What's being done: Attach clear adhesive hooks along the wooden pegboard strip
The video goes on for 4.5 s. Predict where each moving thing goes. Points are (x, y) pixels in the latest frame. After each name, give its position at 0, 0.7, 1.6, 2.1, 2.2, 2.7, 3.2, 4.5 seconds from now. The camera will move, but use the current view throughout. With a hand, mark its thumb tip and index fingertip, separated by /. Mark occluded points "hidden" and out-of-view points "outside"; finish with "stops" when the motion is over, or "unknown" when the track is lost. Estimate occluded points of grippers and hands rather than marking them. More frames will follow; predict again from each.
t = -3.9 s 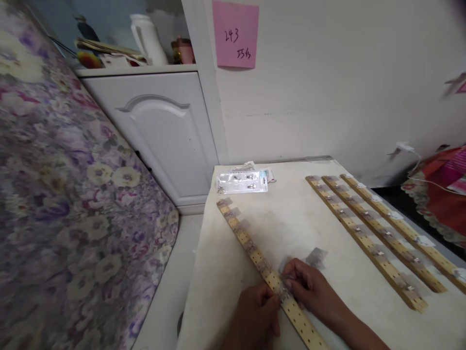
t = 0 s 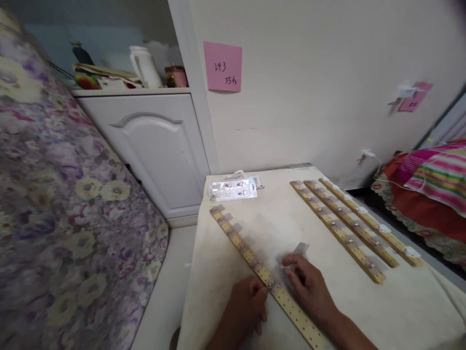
clear adhesive hook: (301, 250) (301, 250) (294, 247) (298, 233) (298, 235) (283, 279) (280, 298) (296, 304)
left hand: (267, 290)/(265, 300) (262, 289)/(261, 300) (262, 290)/(262, 301) (265, 283)/(263, 294) (266, 282)/(265, 293) (276, 290)/(275, 288) (270, 292)/(268, 306) (287, 317)/(291, 328)
right hand: (288, 268)/(286, 264) (314, 245)/(308, 244) (302, 244)/(294, 244) (306, 233)/(303, 234) (305, 238)/(305, 241) (290, 280)/(297, 288) (286, 296)/(290, 300) (297, 290)/(298, 288)

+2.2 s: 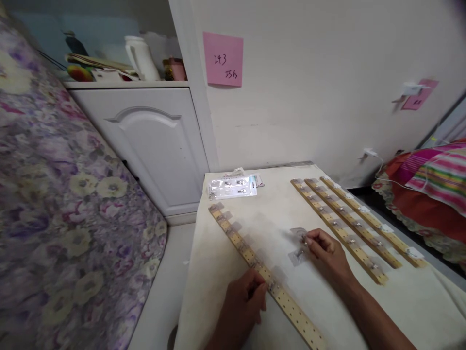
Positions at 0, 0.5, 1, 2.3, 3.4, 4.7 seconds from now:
clear adhesive hook: (299, 235) (283, 281) (280, 301) (297, 307) stops
left hand: (266, 284)/(265, 295) (276, 293)/(275, 290) (270, 295)/(268, 309) (287, 320)/(291, 331) (287, 312)/(287, 328) (288, 313)/(288, 328)
right hand: (306, 238)/(306, 242) (291, 282)/(298, 290) (287, 299)/(291, 303) (298, 292)/(298, 290) (300, 293)/(299, 292) (301, 294)/(299, 293)

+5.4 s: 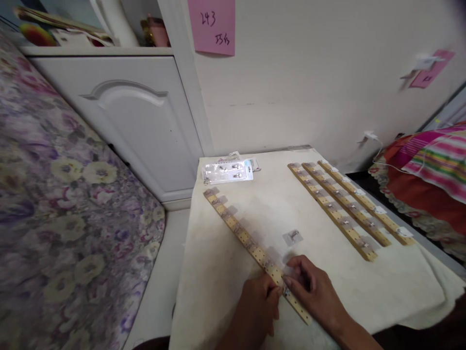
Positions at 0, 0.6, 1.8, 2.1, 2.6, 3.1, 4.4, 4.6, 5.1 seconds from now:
clear adhesive hook: (293, 237) (293, 237) (293, 237) (293, 237) (298, 237) (321, 262) outside outside (316, 322)
left hand: (279, 289)/(278, 301) (279, 289)/(279, 302) (277, 289)/(277, 302) (276, 287)/(273, 305) (264, 276)/(262, 294) (328, 307)/(309, 295) outside/(329, 347) outside/(326, 340) (317, 339)/(304, 326)
right hand: (288, 278)/(290, 271) (288, 277)/(290, 270) (301, 268)/(301, 266) (309, 238)/(304, 231) (308, 236)/(305, 237) (330, 259)/(329, 262) (344, 346)/(342, 341) (340, 334)/(339, 333) (321, 305)/(317, 303)

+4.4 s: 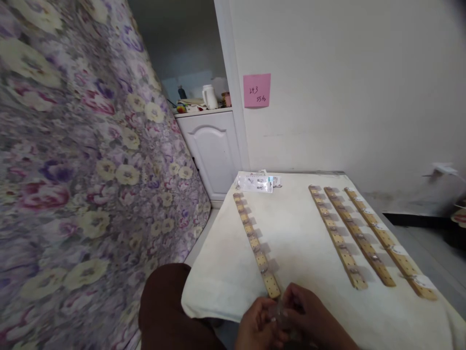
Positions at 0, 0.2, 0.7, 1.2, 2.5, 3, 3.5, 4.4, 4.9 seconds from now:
clear adhesive hook: (279, 313) (278, 312) (276, 295) (275, 290) stops
left hand: (283, 321)/(277, 311) (283, 317)/(276, 305) (270, 301)/(266, 292) (270, 295)/(267, 295) (272, 282)/(267, 293) (272, 282)/(267, 293) (271, 285)/(267, 292) (266, 282)/(266, 293) (218, 232)/(215, 244)
right hand: (287, 316)/(287, 311) (287, 306)/(286, 305) (283, 286)/(282, 285) (283, 282)/(282, 281) (281, 283)/(282, 281) (282, 282)/(281, 281) (280, 284)/(281, 280) (289, 279)/(291, 283) (289, 272)/(295, 283)

